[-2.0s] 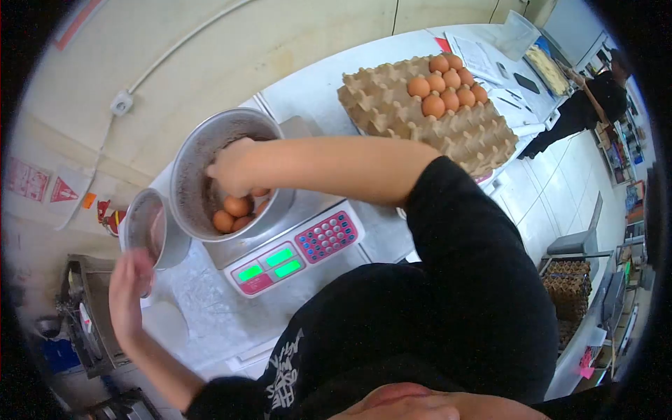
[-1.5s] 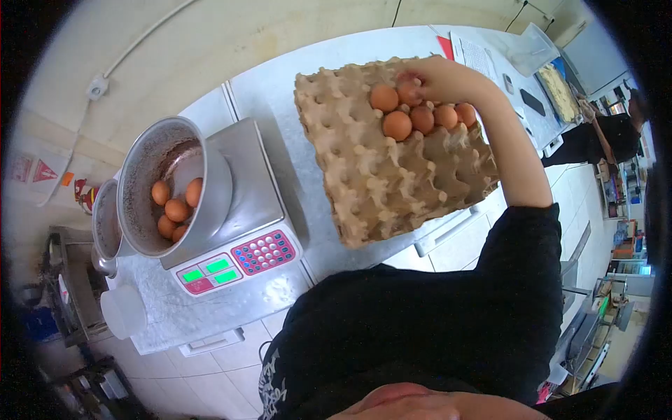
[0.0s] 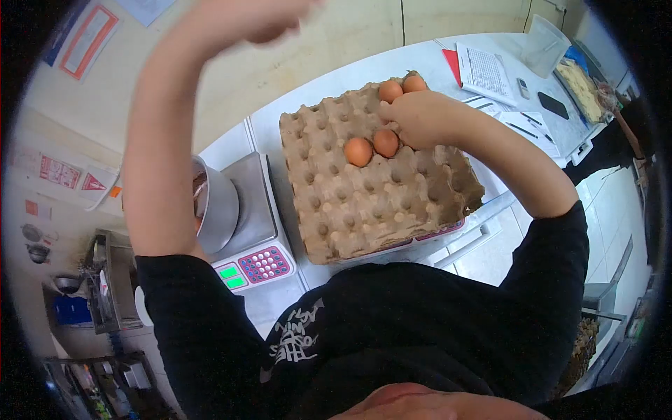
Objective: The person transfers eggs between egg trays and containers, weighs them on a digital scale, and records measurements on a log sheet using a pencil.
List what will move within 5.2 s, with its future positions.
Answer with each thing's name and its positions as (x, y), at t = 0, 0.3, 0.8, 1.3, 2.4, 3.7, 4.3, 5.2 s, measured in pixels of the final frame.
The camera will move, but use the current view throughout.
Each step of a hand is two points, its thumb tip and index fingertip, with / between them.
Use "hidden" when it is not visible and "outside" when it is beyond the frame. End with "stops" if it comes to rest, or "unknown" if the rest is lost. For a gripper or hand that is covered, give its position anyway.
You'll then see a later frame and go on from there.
brown egg: (358, 151) (281, 164) (177, 191) hidden hidden hidden hidden hidden
brown egg: (385, 143) (316, 154) (188, 188) (228, 190) hidden hidden hidden hidden
brown egg: hidden hidden hidden hidden (405, 112) (217, 134) (188, 219) hidden
brown egg: hidden hidden hidden hidden (428, 107) (350, 79) (187, 201) hidden
brown egg: (391, 91) (391, 91) (391, 91) (391, 91) (391, 91) (391, 91) (391, 91) (324, 110)
brown egg: (414, 85) (414, 85) (414, 85) (414, 85) (414, 85) (414, 85) (414, 85) (395, 92)
left hand: (315, 12)/(310, 7) (360, 170)/(346, 152) (179, 207)/(169, 201) (200, 218)/(199, 213) (423, 152)/(418, 122) (224, 146)/(212, 129) (191, 228)/(187, 210) (394, 105)/(387, 76)
right hand: (402, 133)/(394, 125) (375, 151)/(383, 147) (186, 214)/(185, 180) (210, 196)/(212, 184) (440, 134)/(438, 124) (346, 90)/(349, 57) (185, 209)/(184, 192) (417, 97)/(405, 82)

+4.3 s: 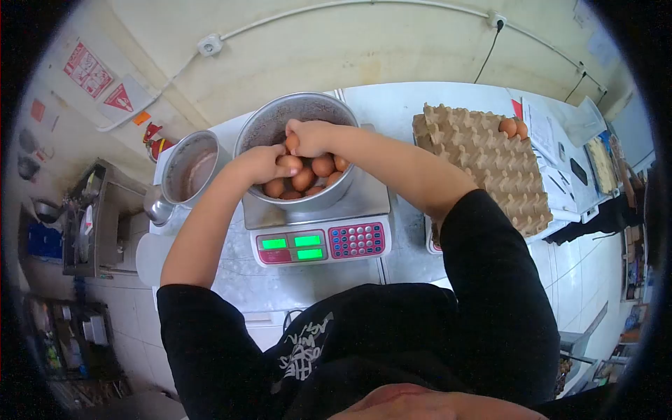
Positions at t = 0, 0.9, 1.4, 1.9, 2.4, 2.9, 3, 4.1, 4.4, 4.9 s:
brown cardboard egg tray: (487, 166) (487, 166) (487, 166) (508, 140) (500, 103) (494, 111) stops
brown egg: (508, 127) (490, 123) (473, 120) (478, 161) hidden hidden hidden hidden hidden hidden
brown egg: (521, 128) (508, 128) (556, 185) (571, 195) (515, 136) hidden hidden hidden hidden hidden
brown egg: hidden hidden hidden (479, 226) (479, 226) (472, 232) (471, 232) (276, 170) (280, 165) hidden
brown egg: hidden hidden hidden (492, 225) (492, 225) (489, 228) (486, 229) (306, 162) (296, 162) (251, 172)
left hand: (296, 175)/(286, 154) (514, 139)/(515, 116) (485, 95)/(482, 103) (498, 131)/(496, 128) (472, 198)/(468, 186) (464, 246)/(468, 223) (463, 242)/(466, 221) (292, 151)/(281, 144) (289, 132)/(281, 130) (207, 223)/(223, 200)
right hand: (291, 151)/(291, 132) (520, 138)/(517, 124) (547, 169)/(546, 181) (564, 177)/(555, 175) (514, 118)/(507, 122) (490, 238)/(496, 229) (484, 242)/(491, 231) (311, 171)/(319, 157) (307, 173)/(311, 155) (433, 265)/(425, 242)

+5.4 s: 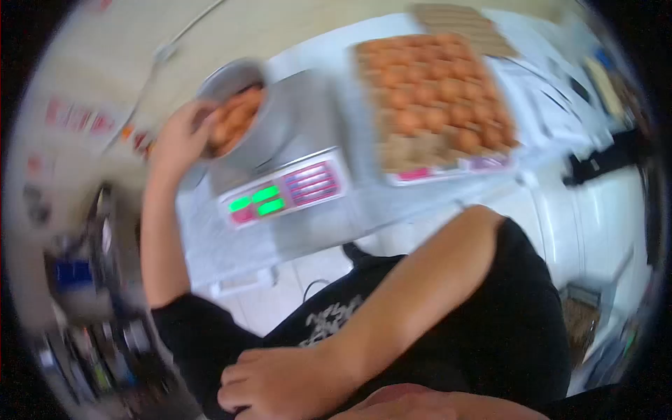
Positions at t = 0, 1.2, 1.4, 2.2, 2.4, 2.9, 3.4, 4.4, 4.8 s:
printed log sheet pad: (526, 45) (526, 45) (526, 45) (526, 45) (526, 45) (528, 47) (541, 82) (529, 100) (529, 99)
long dark green pencil: (555, 102) (555, 102) (555, 102) (560, 85) (561, 79) (543, 65) (565, 114) (576, 88) (563, 106)
short black pencil: (563, 95) (563, 95) (563, 95) (555, 77) (554, 76) (549, 86) stops
left hand: (213, 117)/(211, 109) (564, 143)/(568, 128) (564, 137)/(568, 127) (563, 137)/(567, 129) (563, 139)/(566, 129) (562, 140)/(565, 128) (545, 100)/(533, 97) (559, 120)/(557, 110) (564, 130)/(561, 116)
right hand: outside/(237, 406) (592, 147)/(592, 147) (574, 111)/(575, 108) (564, 90)/(564, 87) (565, 85)/(566, 82) (550, 73)/(547, 67) (569, 117)/(567, 111) (577, 84)/(573, 82) (551, 99)/(552, 96)

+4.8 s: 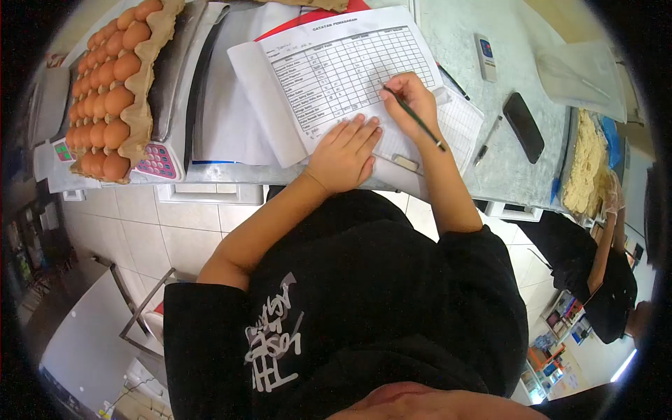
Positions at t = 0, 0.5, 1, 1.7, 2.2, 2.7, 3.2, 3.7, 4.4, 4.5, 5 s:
long dark green pencil: (414, 118) (414, 122) (412, 123) (428, 113) (458, 58) (453, 54) (453, 54) (453, 54) (453, 54) (448, 46) (466, 86)
short black pencil: (454, 82) (454, 82) (454, 82) (454, 82) (454, 82) (464, 108) (394, 108) (467, 52) stops
right hand: (381, 92)/(390, 88) (377, 104)/(386, 107) (377, 103)/(384, 106) (387, 95)/(391, 93) (463, 75)/(465, 62) (468, 107)/(461, 91) (377, 104)/(385, 101) (483, 90)/(488, 85) (469, 58)/(472, 55) (452, 48)/(453, 42) (433, 63)/(437, 63)

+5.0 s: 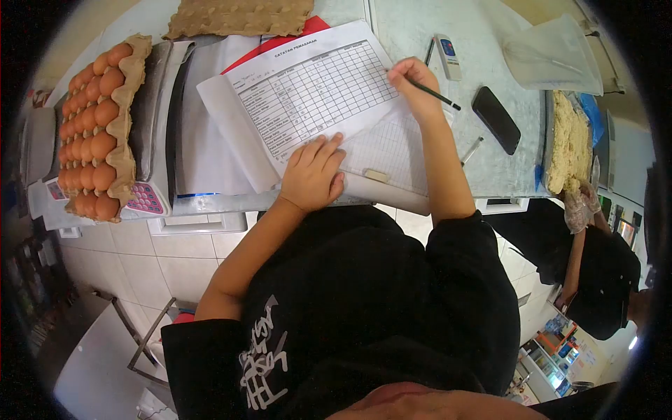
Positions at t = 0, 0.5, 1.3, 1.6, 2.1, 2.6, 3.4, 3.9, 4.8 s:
printed log sheet pad: (307, 97) (307, 97) (307, 97) (307, 97) (307, 97) (307, 97) (285, 98) (293, 92) (293, 92)
long dark green pencil: (427, 90) (384, 121) (379, 128) (381, 126) (384, 126) (377, 130) (434, 95) stops
right hand: (391, 73)/(395, 72) (339, 116)/(351, 118) (336, 118)/(350, 120) (339, 116)/(350, 119) (341, 117)/(354, 121) (340, 117)/(352, 120) (305, 124)/(301, 117) (100, 268)/(87, 252) (76, 209)/(70, 186)

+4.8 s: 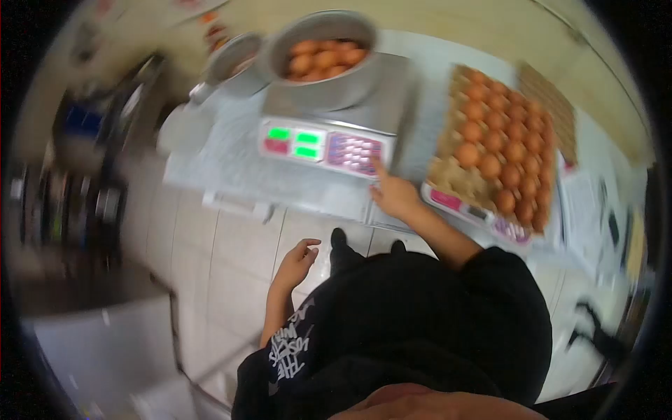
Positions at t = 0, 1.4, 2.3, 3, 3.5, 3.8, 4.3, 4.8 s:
brown egg: (467, 155) (471, 134) (320, 61) hidden hidden hidden hidden hidden
brown egg: hidden hidden hidden (477, 93) (477, 93) (439, 62) (343, 14) hidden
brown egg: hidden hidden hidden (497, 103) (497, 103) (493, 102) outside hidden
left hand: (315, 251)/(318, 245) (466, 147)/(471, 127) (319, 64)/(310, 47) (474, 120)/(486, 104) (474, 84)/(469, 78) (477, 93)/(479, 81) (350, 18)/(336, 12) (322, 25)/(308, 9)
right hand: (372, 190)/(376, 156) (493, 147)/(493, 143) (333, 44)/(342, 38) (496, 124)/(498, 114) (513, 92)/(513, 94) (496, 107)/(497, 96) outside (351, 13)/(351, 4)

